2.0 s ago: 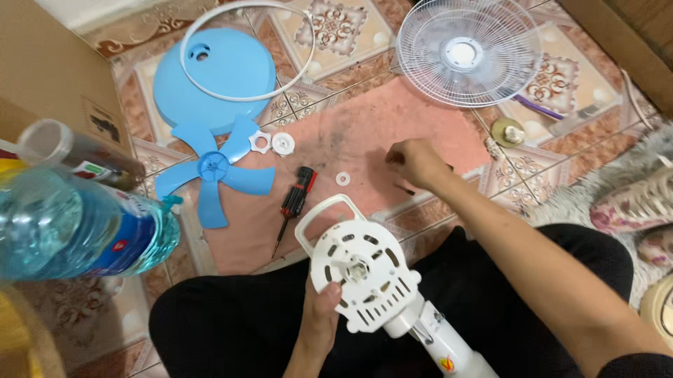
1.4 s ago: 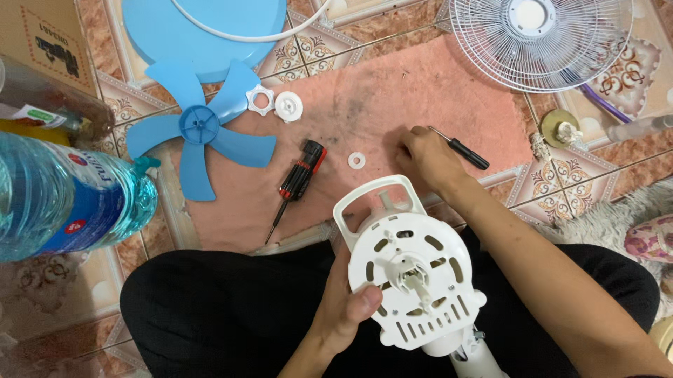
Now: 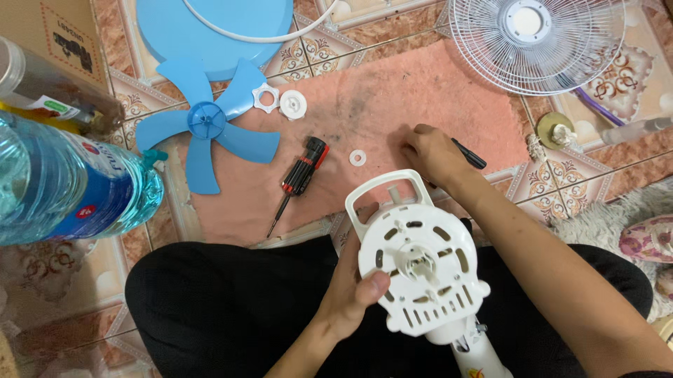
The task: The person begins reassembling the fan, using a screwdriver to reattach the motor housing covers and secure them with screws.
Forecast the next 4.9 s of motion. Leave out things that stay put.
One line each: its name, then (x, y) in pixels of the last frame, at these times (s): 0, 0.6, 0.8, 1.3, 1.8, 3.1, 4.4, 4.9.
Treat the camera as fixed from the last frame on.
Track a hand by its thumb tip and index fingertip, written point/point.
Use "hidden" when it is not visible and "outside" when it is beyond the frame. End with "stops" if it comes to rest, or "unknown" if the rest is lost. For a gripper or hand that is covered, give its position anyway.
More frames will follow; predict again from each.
white fan motor housing with stand: (419, 265) (402, 244) (403, 245) (405, 248) (406, 250) (401, 256) (407, 259) (406, 254)
small silver screw: hidden hidden hidden hidden (394, 222) (397, 241) hidden hidden
left hand: (382, 279)/(381, 212) (367, 256)/(371, 199) (367, 259)/(371, 199) (368, 264)/(370, 202) (372, 268)/(371, 204) (371, 275)/(376, 214) (371, 279)/(371, 208) (376, 271)/(367, 210)
right hand: (406, 151)/(404, 154) (406, 152)/(407, 152) (406, 153)/(405, 146) (423, 148)/(423, 145) (415, 227)/(404, 235) (401, 245)/(408, 249) (427, 258)/(410, 246) (423, 253)/(399, 245)

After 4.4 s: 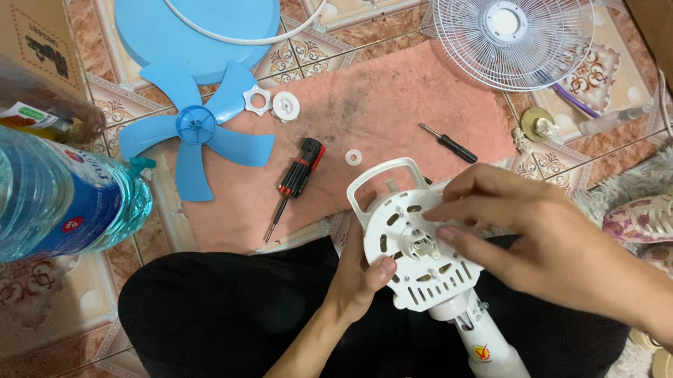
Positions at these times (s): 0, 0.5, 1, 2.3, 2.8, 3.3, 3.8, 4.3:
white fan motor housing with stand: (421, 247) (417, 243) (417, 240) (414, 238) (412, 239) stops
small metal screwdriver bit: hidden hidden hidden (423, 215) (413, 223) (414, 224) (414, 225) (407, 224)
left hand: (390, 267)/(378, 200) (392, 261)/(373, 204) (391, 259)/(379, 207) (389, 255)/(382, 212) (388, 255)/(381, 215) (390, 256)/(381, 214) (390, 256)/(381, 217) (391, 258)/(376, 213)
right hand: (446, 243)/(426, 233) (439, 239)/(413, 233) (466, 177)/(454, 172) (467, 234)/(442, 215) (463, 241)/(426, 222) (412, 234)/(446, 235) (412, 247)/(424, 231) (418, 234)/(443, 241)

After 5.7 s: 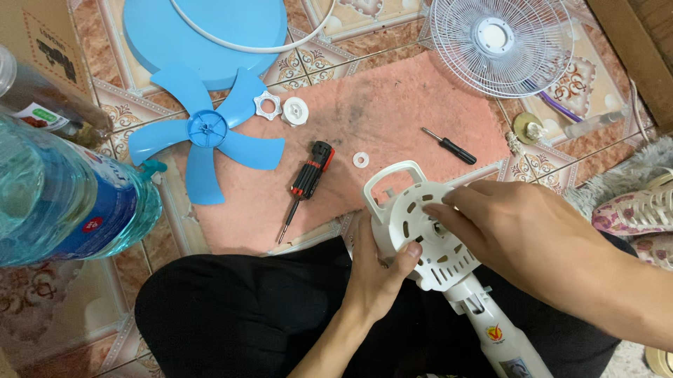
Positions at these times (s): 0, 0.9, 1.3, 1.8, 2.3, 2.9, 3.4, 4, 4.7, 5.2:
left hand: (415, 251)/(395, 209) (417, 251)/(393, 216) (417, 249)/(396, 209) (417, 247)/(391, 212) (413, 246)/(382, 208) (416, 246)/(396, 209) (415, 247)/(396, 211) (415, 249)/(387, 209) (415, 252)/(391, 204) (422, 242)/(396, 187)
right hand: (436, 220)/(457, 218) (438, 217)/(423, 196) (432, 226)/(434, 209) (438, 220)/(463, 231) (423, 214)/(462, 228) (413, 203)/(458, 227) (447, 234)/(436, 213) (437, 221)/(461, 229) (463, 192)/(505, 215) (421, 163)/(420, 160)

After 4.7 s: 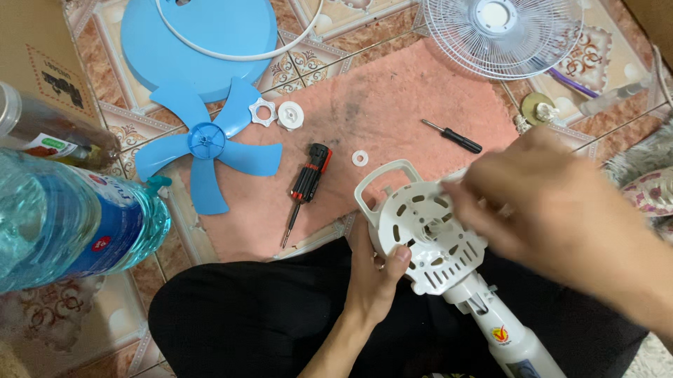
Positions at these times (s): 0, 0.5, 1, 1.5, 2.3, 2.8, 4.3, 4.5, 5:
white fan motor housing with stand: (429, 234) (427, 230) (418, 214) (420, 212) (419, 210) (429, 230) (432, 248) stops
small silver screw: hidden hidden hidden (440, 84) (439, 113) (438, 151) (453, 241) (448, 237) hidden
left hand: (406, 254)/(385, 204) (407, 247)/(386, 189) (395, 232)/(369, 185) (400, 228)/(381, 178) (399, 228)/(374, 182) (407, 247)/(396, 201) (402, 282)/(386, 205) stops
right hand: (448, 191)/(494, 213) (423, 157)/(421, 153) (419, 78)/(415, 79) (424, 83)/(422, 87) (391, 77)/(392, 78) (442, 162)/(444, 155) (467, 254)/(456, 236) (468, 247)/(449, 235) (446, 228)/(424, 239)

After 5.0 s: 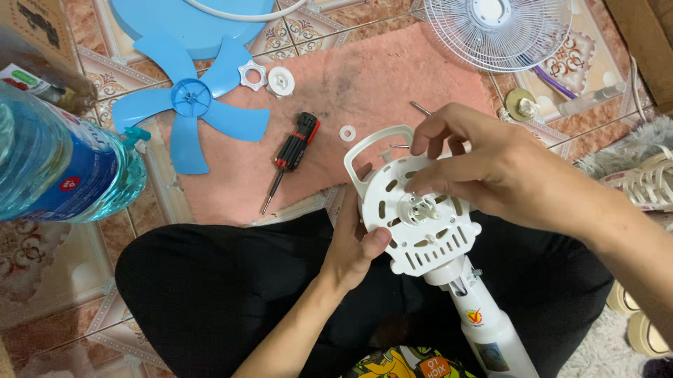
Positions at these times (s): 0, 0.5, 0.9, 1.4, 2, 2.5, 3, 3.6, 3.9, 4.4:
white fan motor housing with stand: (416, 212) (418, 209) (420, 208) (419, 206) (418, 202) (446, 210) (429, 214) (429, 215) (429, 215) (423, 216)
small metal screwdriver bit: (401, 147) (401, 147) (401, 147) (401, 147) (400, 146) (400, 146) (459, 170) (434, 192) (434, 192) hidden
left hand: (387, 235)/(373, 172) (387, 232)/(371, 172) (389, 229)/(379, 172) (390, 228)/(375, 172) (395, 218)/(378, 175) (423, 228)/(406, 179) (409, 233)/(386, 200) (412, 236)/(380, 199) stops
right hand: (431, 189)/(410, 197) (447, 188)/(412, 189) (450, 187)/(414, 186) (452, 188)/(420, 188) (446, 127)/(434, 122) (406, 156)/(411, 150) (478, 174)/(458, 157) (450, 189)/(450, 196) (453, 185)/(460, 199) (444, 184)/(457, 195)

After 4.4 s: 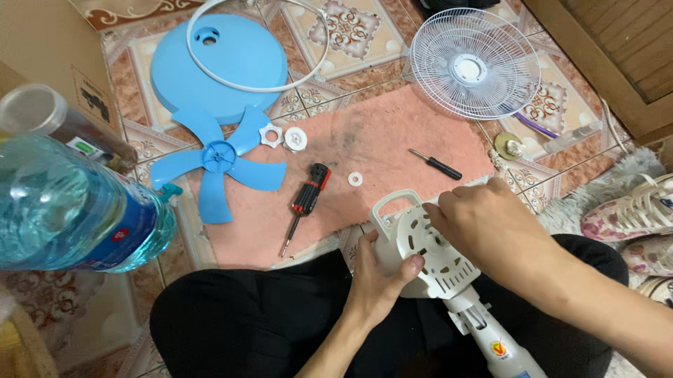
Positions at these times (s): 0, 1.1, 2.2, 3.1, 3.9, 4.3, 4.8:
right hand: (444, 219)/(457, 228) (429, 218)/(459, 227) (428, 220)/(464, 233) (434, 216)/(466, 235) (429, 214)/(469, 235) (444, 226)/(442, 225) (440, 213)/(491, 237)

